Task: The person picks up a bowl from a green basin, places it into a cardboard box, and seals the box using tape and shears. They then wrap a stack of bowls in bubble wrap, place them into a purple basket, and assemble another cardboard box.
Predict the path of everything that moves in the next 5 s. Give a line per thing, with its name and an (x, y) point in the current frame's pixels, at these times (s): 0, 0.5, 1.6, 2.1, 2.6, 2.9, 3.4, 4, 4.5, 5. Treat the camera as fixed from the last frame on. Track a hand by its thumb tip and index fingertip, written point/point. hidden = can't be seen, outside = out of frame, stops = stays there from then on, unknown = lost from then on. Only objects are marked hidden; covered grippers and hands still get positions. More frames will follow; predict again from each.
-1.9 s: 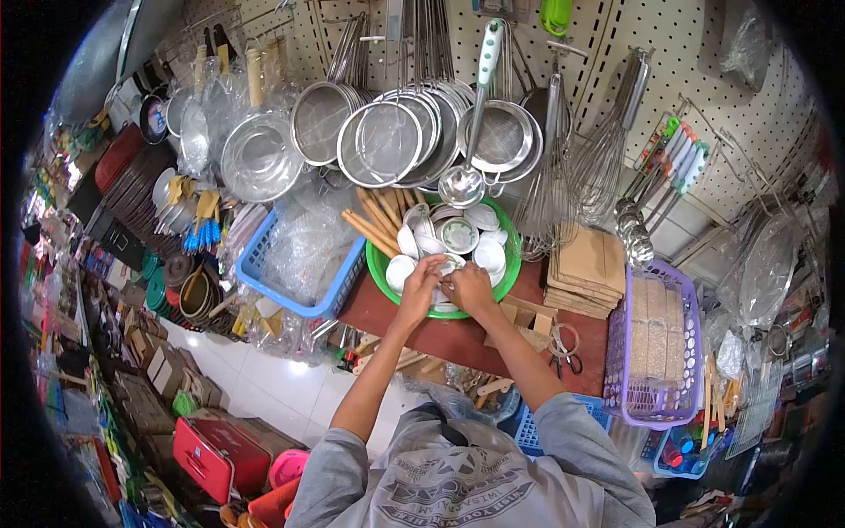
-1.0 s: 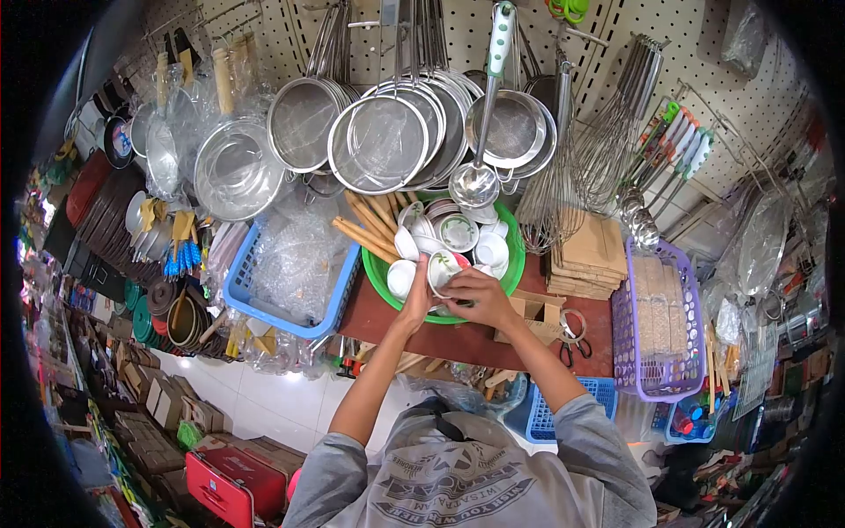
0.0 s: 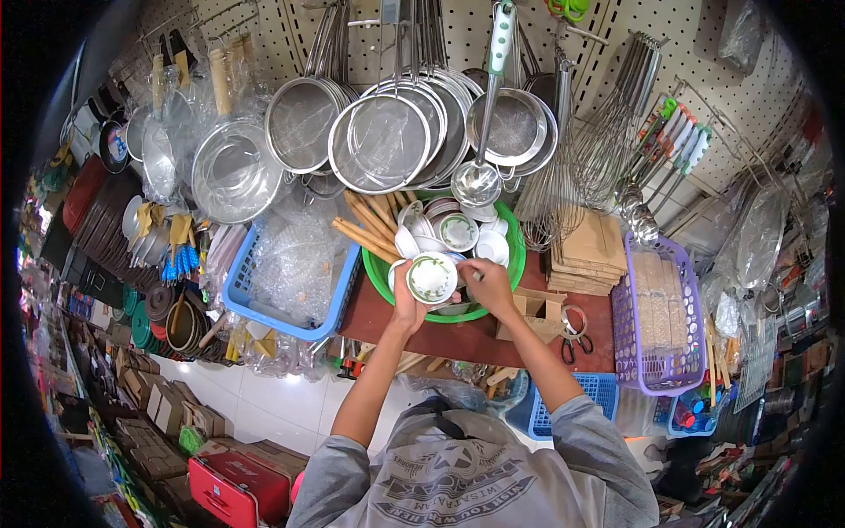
pink-rimmed bowl with red flower: (454, 261) (448, 262) (420, 276) (421, 276) (428, 277) (431, 279) hidden hidden hidden hidden
white bowl with blue pattern: hidden hidden (453, 265) (461, 259) (469, 251) (439, 275) (445, 283) (504, 303) (573, 297) (550, 306)
left hand: (405, 258)/(443, 262) (421, 256)/(447, 256) (406, 268)/(428, 259) (402, 263)/(432, 262) (406, 259)/(439, 262) (414, 256)/(444, 261) (429, 275)/(441, 270) (497, 292)/(505, 282) (543, 334)/(540, 308) (535, 346)/(535, 334)
right hand: (461, 271)/(460, 262) (460, 286)/(458, 274) (455, 293)/(456, 282) (454, 287)/(452, 280) (481, 268)/(479, 260) (449, 304)/(446, 294) (448, 313)/(441, 301) (509, 300)/(510, 283) (577, 300)/(576, 290) (556, 306)/(547, 295)

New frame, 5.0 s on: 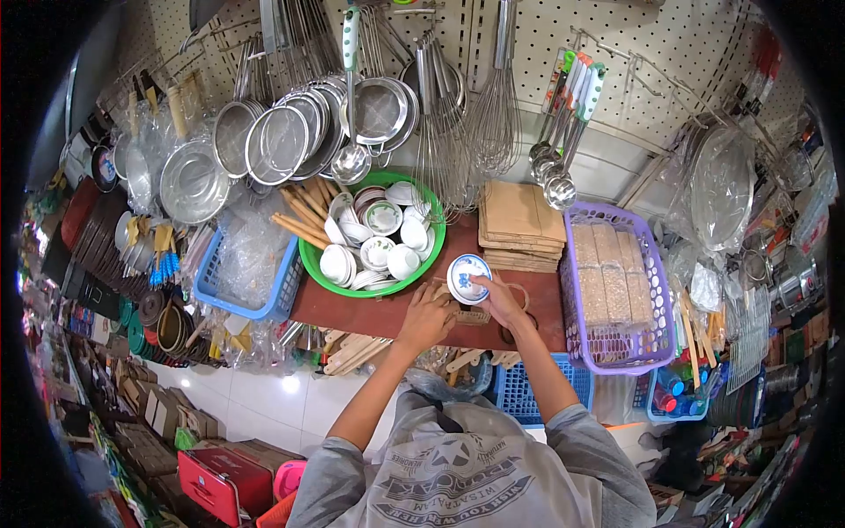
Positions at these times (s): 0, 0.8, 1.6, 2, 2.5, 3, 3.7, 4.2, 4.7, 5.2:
white bowl with blue pattern: (469, 279) (482, 302) (480, 314) (477, 310) (456, 311) (460, 313) (488, 296) (470, 316) stops
left hand: (455, 320)/(456, 308) (458, 326)/(444, 322) (454, 345)/(439, 295) (448, 339)/(436, 292) (451, 338)/(441, 293) (470, 337)/(451, 290) (458, 331)/(432, 295) stops
right hand: (472, 277)/(467, 269) (487, 297)/(489, 291) (487, 308)/(487, 294) (484, 306)/(486, 293) (461, 308)/(461, 299) (463, 305)/(465, 292) (499, 290)/(490, 281) (472, 310)/(471, 301) (466, 307)/(467, 295) (462, 303)/(464, 296)

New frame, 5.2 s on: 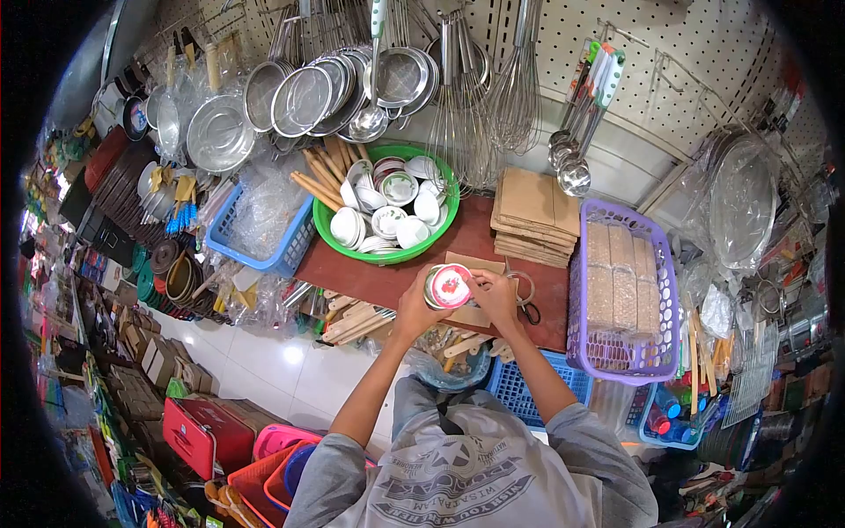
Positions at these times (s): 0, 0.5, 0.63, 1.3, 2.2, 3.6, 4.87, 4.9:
white bowl with green leaf pattern: (437, 288) (440, 285) (439, 286) (442, 286) (465, 276) (473, 286) stops
pink-rimmed bowl with red flower: (452, 285) (484, 277) (479, 286) (469, 291) hidden hidden hidden hidden
right hand: (465, 280)/(468, 274) (499, 273)/(503, 271) (493, 278)/(496, 275) (477, 284)/(479, 278) (482, 271)/(485, 267) (491, 292)/(497, 275) stops

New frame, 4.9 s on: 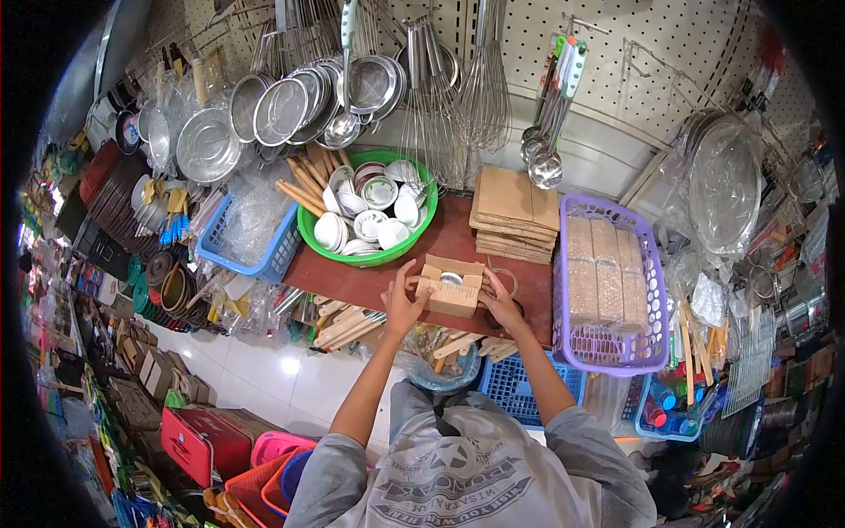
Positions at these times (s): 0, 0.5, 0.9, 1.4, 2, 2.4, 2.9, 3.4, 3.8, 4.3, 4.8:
roll of clear tape: (503, 282) (503, 282) (503, 282) (503, 282) (500, 280) (492, 261) (461, 268) (459, 268) (465, 266) (462, 267) (456, 266)
left hand: (433, 291)/(414, 262) (429, 286)/(418, 283) (450, 287)/(430, 264) (462, 292)/(441, 254) (464, 293)/(451, 251) (466, 295)/(451, 251) (463, 296)/(451, 254) (460, 276)/(451, 259) (469, 265)/(455, 250) (470, 265)/(459, 261) (455, 257)/(451, 260)
right hand: (475, 289)/(479, 266) (478, 289)/(474, 279) (464, 292)/(479, 293) (465, 294)/(477, 297) (489, 295)/(494, 288) (493, 275)/(495, 272) (479, 273)/(478, 287) (473, 279)/(466, 291) (480, 279)/(481, 291) (475, 280)/(474, 293) (467, 281)/(463, 292)

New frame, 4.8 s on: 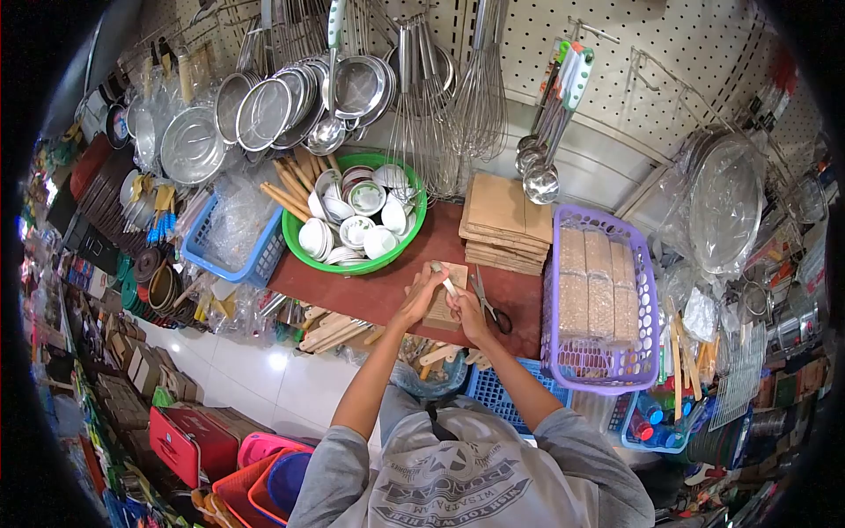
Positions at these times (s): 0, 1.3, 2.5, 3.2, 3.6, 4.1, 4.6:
left hand: (443, 270)/(439, 272) (450, 292)/(448, 269) (434, 272)/(444, 276) (434, 273)/(442, 273) (436, 278)/(440, 275) (443, 269)/(439, 267) (434, 253)/(456, 262)

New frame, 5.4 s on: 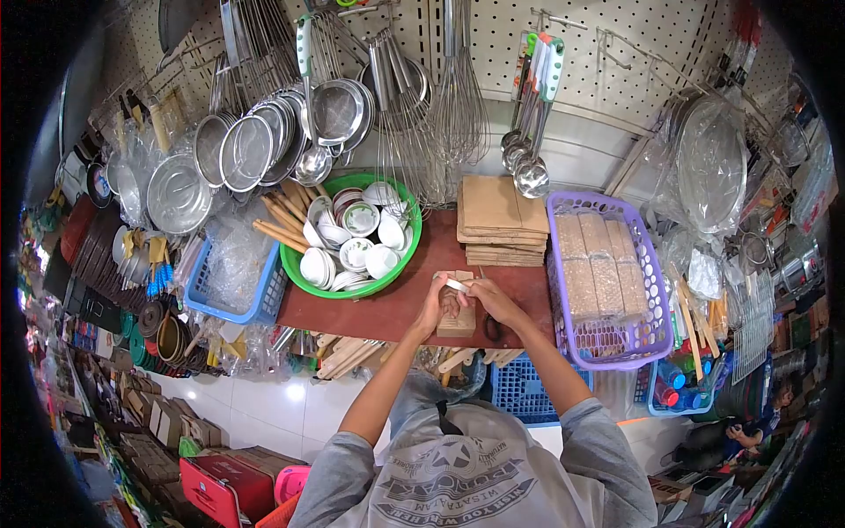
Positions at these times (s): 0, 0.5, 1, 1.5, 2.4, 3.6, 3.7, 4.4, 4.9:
left hand: (441, 272)/(457, 283) (440, 272)/(458, 273) (448, 276)/(459, 278) (448, 278)/(456, 278) (455, 284)/(457, 279) (445, 282)/(451, 274) (454, 284)/(453, 275) (443, 279)/(454, 272) (447, 280)/(454, 274)

